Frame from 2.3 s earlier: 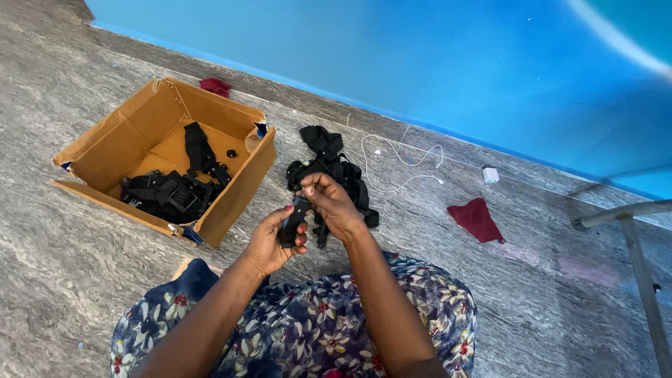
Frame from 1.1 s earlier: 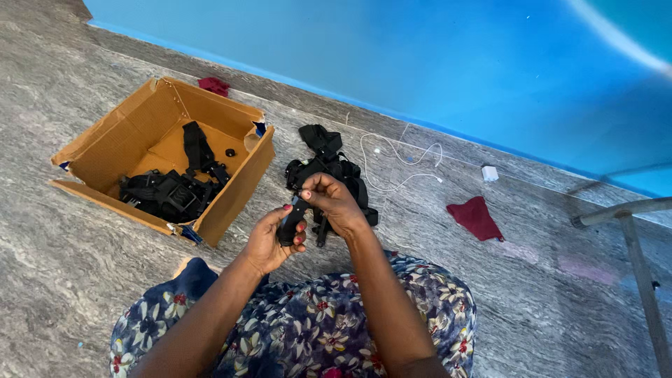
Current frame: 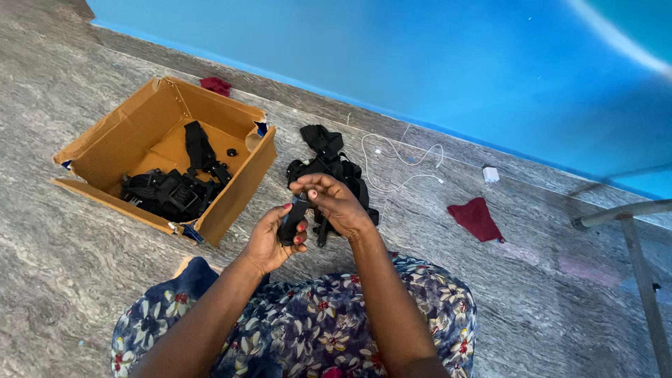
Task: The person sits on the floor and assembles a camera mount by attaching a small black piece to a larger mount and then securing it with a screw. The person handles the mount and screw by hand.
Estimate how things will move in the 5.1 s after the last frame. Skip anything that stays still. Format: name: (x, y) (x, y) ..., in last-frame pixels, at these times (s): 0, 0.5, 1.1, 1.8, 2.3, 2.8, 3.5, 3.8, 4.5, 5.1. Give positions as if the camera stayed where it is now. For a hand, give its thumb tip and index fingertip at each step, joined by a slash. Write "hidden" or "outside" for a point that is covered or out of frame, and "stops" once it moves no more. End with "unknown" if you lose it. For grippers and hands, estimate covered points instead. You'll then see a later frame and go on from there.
black phone clamp mount with white lettering: (293, 219) (293, 219) (292, 200) (285, 198) (285, 204) (210, 184) hidden hidden hidden hidden
black clamp mount with knob: (322, 232) (322, 232) (322, 232) (322, 232) (322, 232) (322, 232) (322, 232) (329, 233) (292, 192) (296, 204)
left hand: (285, 206)/(301, 214) (285, 207)/(302, 214) (292, 208)/(292, 203) (287, 207)/(281, 191) (284, 214)/(283, 192) (215, 191)/(201, 174) (285, 217)/(281, 198) (283, 217)/(279, 198) (284, 211)/(285, 183) (294, 216)/(290, 185)
right hand: (311, 193)/(305, 183) (310, 195)/(307, 188) (307, 189)/(303, 189) (302, 192)/(305, 201) (298, 195)/(292, 207) (330, 222)/(336, 214) (322, 218)/(333, 209) (318, 227)/(332, 210) (316, 175)/(308, 183) (310, 180)/(312, 203)

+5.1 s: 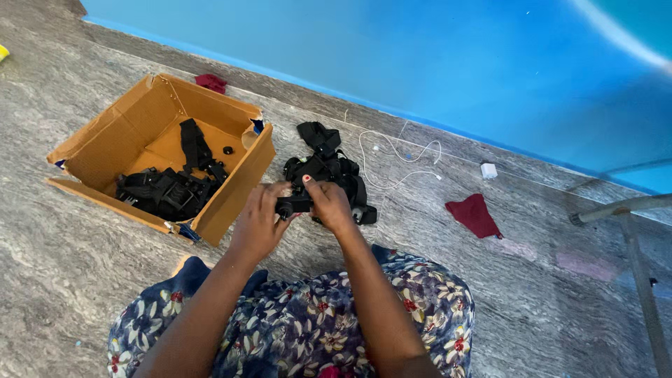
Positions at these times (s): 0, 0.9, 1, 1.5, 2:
black clamp mount with knob: (293, 205) (280, 199) (284, 204) (290, 208) (282, 203)
left hand: (291, 216)/(287, 184) (278, 215)/(274, 191) (279, 217)/(279, 194) (302, 222)/(287, 204) (293, 214)/(284, 199)
right hand: (307, 179)/(310, 202) (308, 176)/(303, 183) (307, 178)/(305, 191) (304, 183)/(310, 208) (300, 190)/(305, 189)

